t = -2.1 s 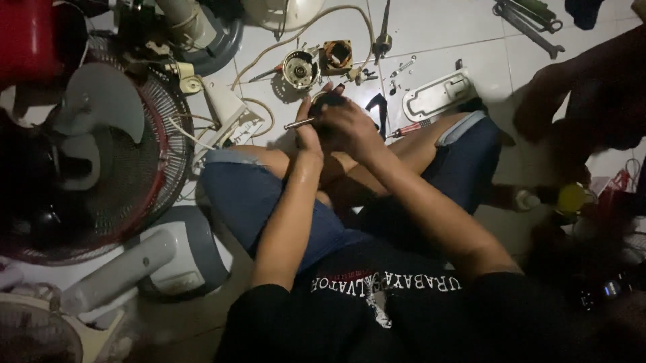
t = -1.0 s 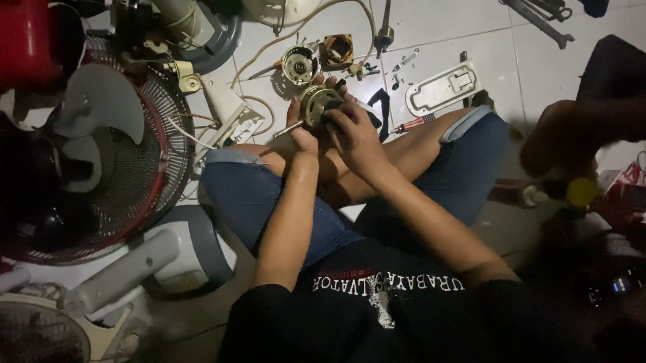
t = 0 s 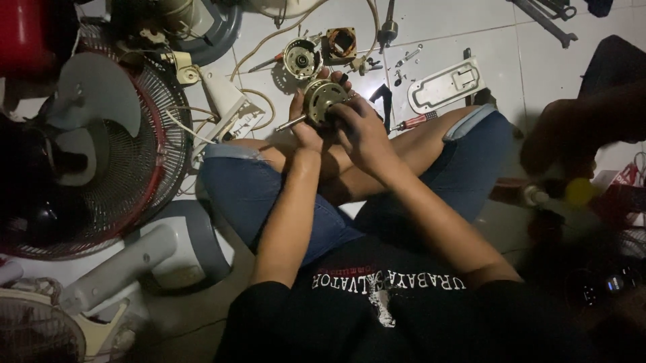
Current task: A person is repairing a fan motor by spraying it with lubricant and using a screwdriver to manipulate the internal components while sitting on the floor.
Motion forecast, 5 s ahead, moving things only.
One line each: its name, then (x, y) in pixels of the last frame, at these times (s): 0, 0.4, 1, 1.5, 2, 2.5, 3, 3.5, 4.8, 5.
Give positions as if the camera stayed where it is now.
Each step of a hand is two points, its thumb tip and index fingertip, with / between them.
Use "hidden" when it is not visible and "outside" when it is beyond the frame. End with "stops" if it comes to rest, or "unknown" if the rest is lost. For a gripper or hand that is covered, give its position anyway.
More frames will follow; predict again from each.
dark cleaning rag: (341, 117) (343, 117) (375, 115) (371, 126) (372, 130) (376, 122) (364, 120) (361, 134) stops
red and black handled screwdriver: (412, 122) (412, 122) (412, 122) (412, 122) (412, 122) (413, 124) (413, 125) (412, 141) (352, 161) (349, 160)
left hand: (296, 91)/(321, 70) (298, 92)/(322, 72) (292, 93)/(317, 70) (288, 99)/(315, 77) (289, 91)/(316, 71) (295, 88)/(321, 64) (294, 88)/(319, 67) (293, 88)/(320, 67) (309, 92)/(325, 74) (306, 91)/(331, 74)
right hand: (336, 126)/(329, 109) (341, 129)/(333, 111) (377, 116)/(382, 105) (399, 105)/(403, 102) (388, 114)/(390, 111) (412, 124)/(416, 124) (413, 125)/(414, 113) (429, 146)/(427, 137) (362, 158)/(363, 136) (357, 162)/(359, 142)

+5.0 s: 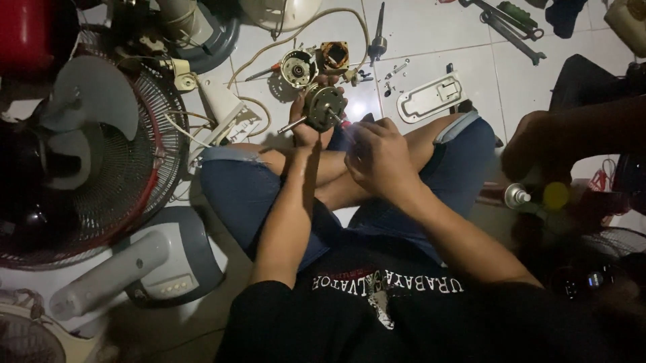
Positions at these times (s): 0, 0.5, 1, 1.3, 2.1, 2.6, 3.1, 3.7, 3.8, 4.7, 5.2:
round metal motor end cover with protruding pin: (325, 108) (326, 108) (328, 109) (318, 109) (321, 107) (321, 111) (320, 110) (318, 111) (315, 111) (319, 111) (315, 118)
dark cleaning rag: (341, 139) (341, 139) (341, 139) (341, 139) (341, 139) (341, 139) (341, 139) (341, 139) (341, 139) (349, 133) (327, 124)
red and black handled screwdriver: (347, 126) (345, 128) (349, 125) (366, 127) (345, 119) (334, 124) (393, 96) (367, 127) (366, 127) (372, 116) (372, 116)
left hand: (297, 92)/(320, 77) (300, 93)/(323, 75) (299, 94)/(328, 77) (291, 97)/(318, 79) (296, 103)/(320, 82) (295, 106)/(318, 86) (291, 98)/(317, 83) (290, 100)/(316, 84) (286, 101)/(314, 83) (292, 99)/(318, 86) (284, 104)/(308, 94)
right hand: (347, 156)/(349, 137) (342, 168)/(344, 142) (348, 161)/(348, 132) (385, 155)/(377, 124) (351, 150)/(348, 126) (333, 160)/(330, 139) (399, 101)/(405, 95) (379, 136)/(382, 126) (377, 138)/(383, 128) (368, 134)/(367, 123) (323, 118)/(322, 112)

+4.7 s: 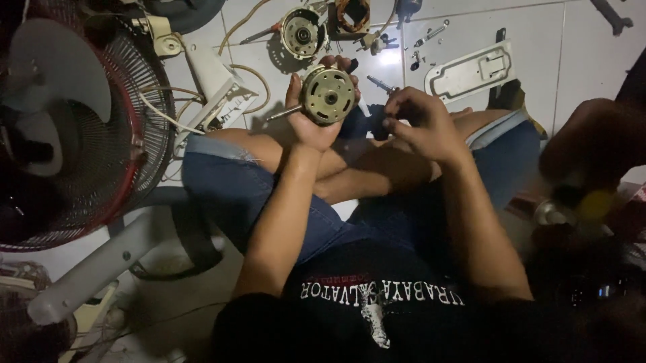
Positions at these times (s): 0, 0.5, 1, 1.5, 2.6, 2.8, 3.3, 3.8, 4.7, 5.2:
round metal motor end cover with protruding pin: (328, 95) (324, 97) (326, 101) (326, 99) (327, 97) (326, 98) (326, 98) (333, 92) (337, 84) (332, 105)
dark cleaning rag: (365, 123) (338, 113) (342, 120) (354, 131) (338, 125) (335, 123) (345, 121) (341, 121) (350, 128) (362, 147)
left hand: (294, 77)/(330, 59) (285, 79)/(318, 63) (290, 80)/(325, 64) (287, 80)/(325, 60) (293, 79)/(324, 60) (295, 81)/(324, 59) (291, 76)/(328, 58) (305, 75)/(334, 60) (307, 76)/(326, 65) (305, 81)/(342, 67)
right hand: (389, 127)/(390, 114) (332, 107)/(331, 99) (343, 118)/(339, 112) (369, 119)/(357, 116) (335, 116)/(337, 108) (332, 104)/(329, 100) (345, 115)/(342, 105) (338, 112)/(342, 107) (342, 109)/(347, 87) (370, 125)/(397, 117)

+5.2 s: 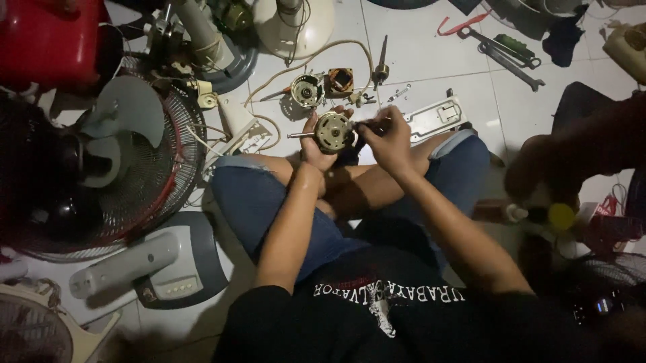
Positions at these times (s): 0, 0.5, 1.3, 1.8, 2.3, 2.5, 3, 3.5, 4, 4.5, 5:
round metal motor end cover with protruding pin: (332, 132) (331, 130) (333, 132) (327, 129) (334, 134) (332, 135) (323, 131) (338, 132) (324, 120) (330, 122) (342, 129)
dark cleaning rag: (355, 144) (355, 155) (344, 150) (329, 155) (363, 152) (348, 148) (349, 144) (355, 149) (354, 149) (352, 150) (348, 156)
left hand: (313, 115)/(338, 107) (309, 112)/(335, 104) (314, 115)/(333, 110) (309, 117)/(325, 112) (312, 116)/(335, 109) (318, 115)/(334, 111) (303, 117)/(321, 111) (333, 114)/(339, 113) (304, 101)/(322, 97) (315, 106)/(326, 101) (340, 114)/(337, 102)
right hand: (360, 128)/(377, 121) (368, 140)/(372, 132) (346, 141)/(348, 131) (333, 149)/(327, 139) (375, 129)/(385, 123) (340, 129)/(343, 121) (355, 130)/(358, 123) (352, 127)/(359, 119) (362, 127)/(369, 119) (347, 146)/(353, 132) (349, 133)/(343, 119)

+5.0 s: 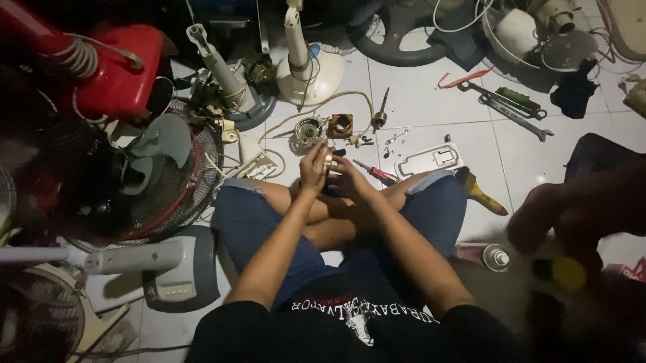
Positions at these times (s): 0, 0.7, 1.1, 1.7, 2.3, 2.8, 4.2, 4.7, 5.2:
round metal motor end cover with protruding pin: (329, 163) (362, 157) (359, 162) (360, 166) (343, 163) (344, 173) (354, 147) (343, 143) (312, 171)
left hand: (326, 151)/(325, 141) (310, 140)/(299, 122) (317, 159)/(310, 145) (326, 160)/(325, 155) (344, 181)/(326, 143) (348, 189)/(333, 144) (325, 170)/(323, 172) (318, 166)/(322, 162) (288, 150)/(314, 147)
right hand: (334, 167)/(333, 156) (381, 143)/(355, 142) (377, 147)/(352, 146) (378, 153)/(355, 152) (344, 175)/(339, 163) (372, 167)/(364, 175) (346, 167)/(351, 173) (352, 156)/(351, 167) (330, 180)/(328, 187)

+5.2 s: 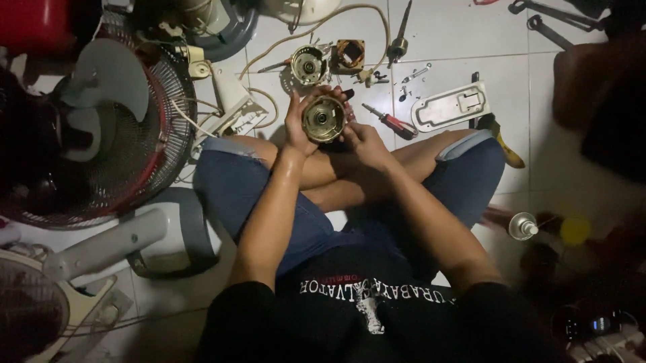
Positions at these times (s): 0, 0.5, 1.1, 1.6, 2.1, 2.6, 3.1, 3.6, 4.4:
round metal motor end cover with protruding pin: (323, 118) (350, 95) (393, 67) (341, 97) (329, 108) (335, 104) (329, 114) (333, 114) (394, 71)
dark cleaning rag: (338, 139) (341, 138) (341, 121) (333, 118) (351, 104) (344, 125) (356, 104) (357, 98) (336, 114)
left hand: (292, 91)/(326, 86) (331, 118)/(326, 94) (326, 117)/(327, 111) (313, 92)/(323, 90) (305, 89)/(328, 84) (312, 92)/(330, 80) (314, 93)/(327, 75) (323, 98)/(336, 84) (349, 126)/(347, 111)
right hand: (345, 129)/(341, 138) (365, 113)/(360, 130) (393, 102)/(395, 114) (356, 116)/(353, 132) (342, 137)/(349, 137) (357, 138)/(358, 116) (348, 139)/(351, 135) (354, 130)/(359, 129) (401, 97)/(396, 104)

